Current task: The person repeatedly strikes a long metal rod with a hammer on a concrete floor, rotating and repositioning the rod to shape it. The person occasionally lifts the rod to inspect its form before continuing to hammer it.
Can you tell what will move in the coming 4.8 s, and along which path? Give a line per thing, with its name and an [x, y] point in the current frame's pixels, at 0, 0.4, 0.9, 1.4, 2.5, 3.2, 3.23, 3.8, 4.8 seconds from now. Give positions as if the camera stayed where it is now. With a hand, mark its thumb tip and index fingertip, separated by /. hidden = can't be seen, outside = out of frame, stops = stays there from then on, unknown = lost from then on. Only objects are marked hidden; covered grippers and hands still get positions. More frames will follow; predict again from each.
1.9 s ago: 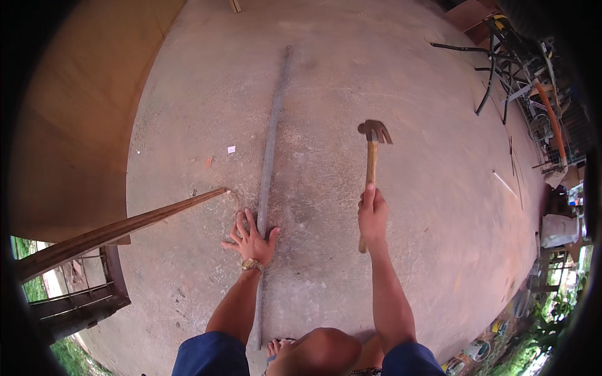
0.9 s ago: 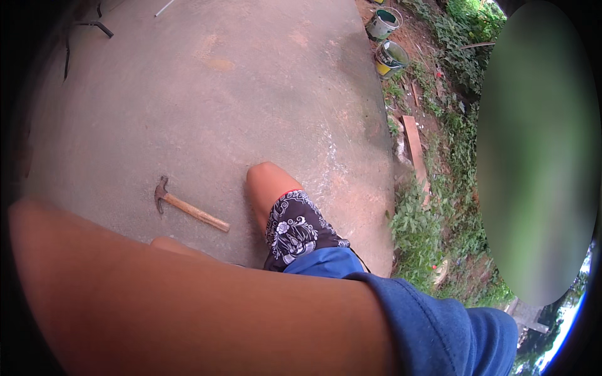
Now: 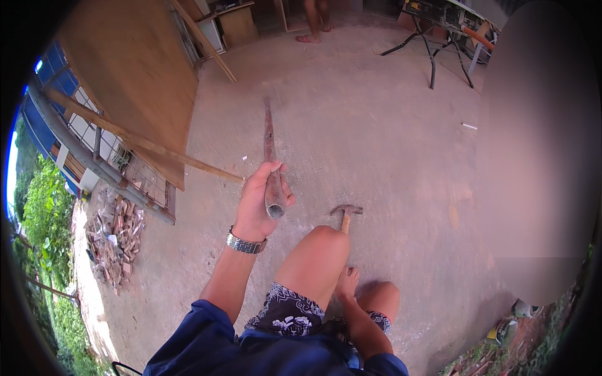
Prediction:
long rusty metal pipe: [269, 143] [281, 147] [267, 160] [258, 169] [324, 111] [354, 111] [354, 111] [358, 118] [369, 125]
left hand: [276, 163]/[284, 165] [305, 162]/[304, 176] [275, 201]/[275, 208] [236, 263]/[234, 263] [296, 133]/[308, 135] [340, 112]/[345, 112] [339, 112]/[344, 112] [361, 131]/[356, 129] [389, 154]/[388, 152]
right hand: [334, 276]/[343, 267] [336, 274]/[340, 270] [344, 260]/[350, 261] [306, 203]/[313, 199] [331, 258]/[350, 248] [330, 257]/[348, 248] [330, 257]/[348, 248] [331, 258]/[349, 249] [330, 261]/[347, 253]

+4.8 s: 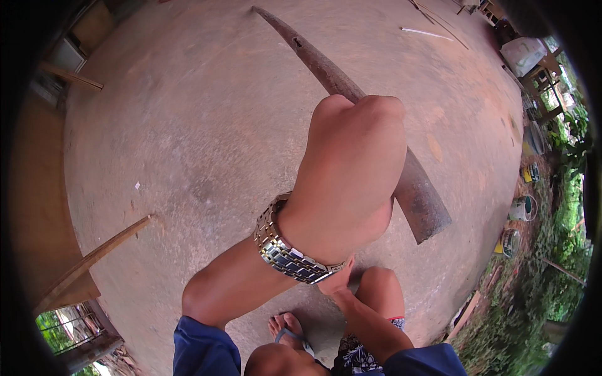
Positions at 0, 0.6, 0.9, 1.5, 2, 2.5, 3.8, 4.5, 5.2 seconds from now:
long rusty metal pipe: [315, 62] [300, 57] [266, 101] [223, 114] [224, 116] [233, 117] [189, 79] [208, 30] [217, 40]
claw hammer with wooden handle: [311, 228] [311, 228] [311, 228] [311, 228] [311, 228] [311, 228] [335, 189] [310, 73] [282, 75]
left hand: [394, 128]/[388, 122] [386, 121]/[385, 116] [316, 177]/[309, 172] [228, 215]/[219, 218] [224, 214]/[214, 216] [241, 188]/[242, 194] [174, 163]/[168, 168] [149, 79]/[146, 76] [154, 82]/[153, 80]
right hand: [309, 265]/[323, 243] [309, 266]/[323, 244] [310, 266]/[326, 243] [310, 267]/[327, 244] [311, 267]/[327, 244] [309, 268]/[326, 246] [366, 206]/[365, 200] [330, 101]/[339, 93] [300, 102]/[305, 93]

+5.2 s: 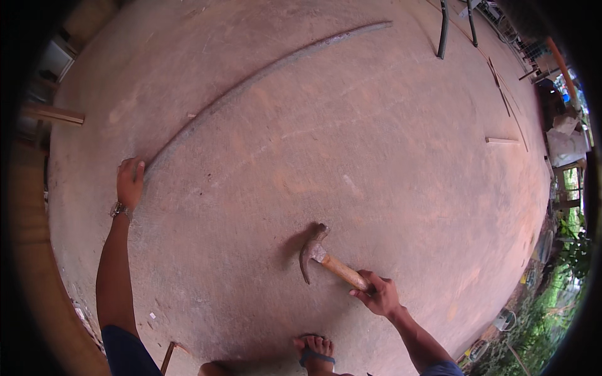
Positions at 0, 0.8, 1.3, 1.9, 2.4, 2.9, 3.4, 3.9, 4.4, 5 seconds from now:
long rusty metal pipe: [240, 87] [231, 75] [236, 73] [234, 75] [236, 79] [233, 84] [230, 71] [234, 73] [239, 85] [388, 242]
claw hammer with wooden handle: [341, 270] [341, 270] [343, 271] [342, 269] [342, 118] [327, 41] [350, 28] [339, 173] [335, 254] [317, 253]
left hand: [141, 164]/[140, 155] [143, 151]/[139, 141] [144, 146]/[140, 137] [140, 133]/[135, 123] [141, 137]/[137, 124] [143, 138]/[139, 125] [140, 135]/[137, 122] [143, 133]/[138, 122] [153, 181]/[148, 172] [322, 307]/[340, 309]
right hand: [351, 293]/[359, 274] [353, 291]/[362, 276] [354, 291]/[361, 277] [359, 289]/[366, 276] [350, 139]/[351, 152] [328, 48]/[331, 62] [345, 31]/[343, 49] [340, 194]/[330, 201] [339, 273]/[327, 279] [315, 266]/[300, 271]

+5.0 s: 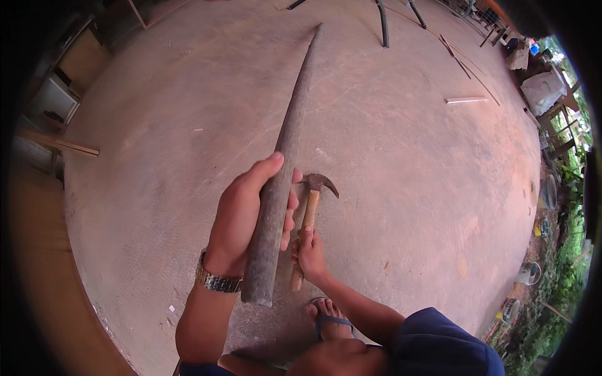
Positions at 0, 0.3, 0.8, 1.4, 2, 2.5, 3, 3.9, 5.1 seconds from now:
long rusty metal pipe: [295, 113] [376, 96] [349, 105] [301, 122] [297, 115] [299, 125] [322, 130] [242, 120] [208, 112]
claw hammer with wooden handle: [309, 218] [296, 182] [295, 280] [304, 222] [306, 223] [307, 221] [297, 183] [308, 222] [310, 227]
left hand: [273, 156]/[294, 178] [369, 113]/[373, 139] [334, 118]/[366, 126] [285, 145]/[301, 168] [274, 172]/[285, 178] [285, 180]/[288, 188] [344, 190]/[333, 180] [192, 155]/[249, 144] [158, 184]/[154, 177]
right hand: [308, 227]/[298, 236] [300, 233]/[292, 240] [304, 231]/[298, 238] [305, 231]/[298, 241] [305, 232]/[297, 241] [306, 233]/[299, 240] [308, 239]/[299, 241] [307, 235]/[298, 243] [308, 242]/[299, 250]

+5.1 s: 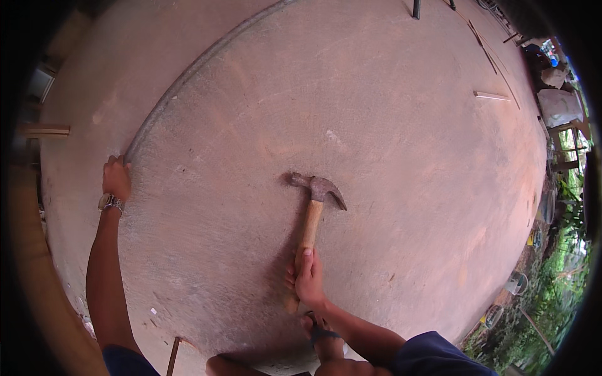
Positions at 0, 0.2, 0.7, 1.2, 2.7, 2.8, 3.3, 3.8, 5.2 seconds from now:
long rusty metal pipe: [188, 73] [187, 77] [190, 75] [218, 57] [220, 59] [221, 50] [222, 48] [224, 47] hidden
claw hammer with wooden handle: [310, 228] [310, 233] [313, 239] [320, 240] outside outside outside [385, 122] [354, 257]
left hand: [127, 167]/[122, 159] [128, 164]/[124, 154] [123, 134]/[115, 135] [134, 139]/[123, 134] [138, 141]/[124, 135] [140, 141]/[126, 134] unknown
right hand: [307, 249]/[295, 254] [307, 253]/[296, 257] [311, 258]/[299, 258] [314, 264]/[311, 259] outside [317, 2]/[323, 12] outside [378, 151]/[379, 162] [346, 274]/[345, 276]

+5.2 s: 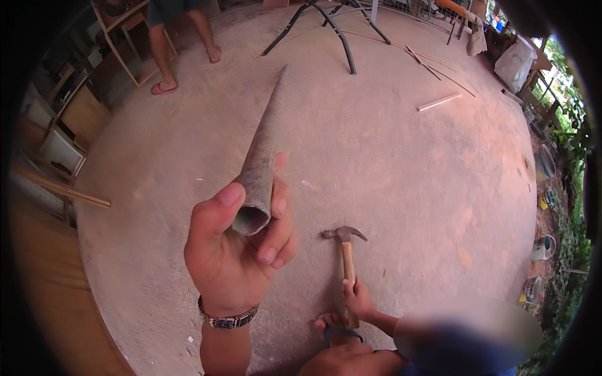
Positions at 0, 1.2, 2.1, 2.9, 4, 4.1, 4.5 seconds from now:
long rusty metal pipe: [265, 136] [251, 164] [213, 176] [207, 187] [216, 176] [217, 178] [239, 168]
claw hammer with wooden handle: [348, 266] [353, 266] [329, 249] [201, 187] [271, 179] [286, 190] [376, 259]
left hand: [220, 185]/[280, 158] [278, 201]/[263, 185] [180, 255]/[175, 249] [182, 253]/[180, 249] [191, 257]/[185, 249] [194, 259]/[188, 252] [248, 231]/[266, 229]
right hand: [345, 281]/[346, 285] [347, 278]/[351, 285] [335, 269]/[338, 271] [214, 198]/[220, 192] [269, 196]/[277, 201] [286, 210]/[294, 215] [376, 278]/[381, 279]

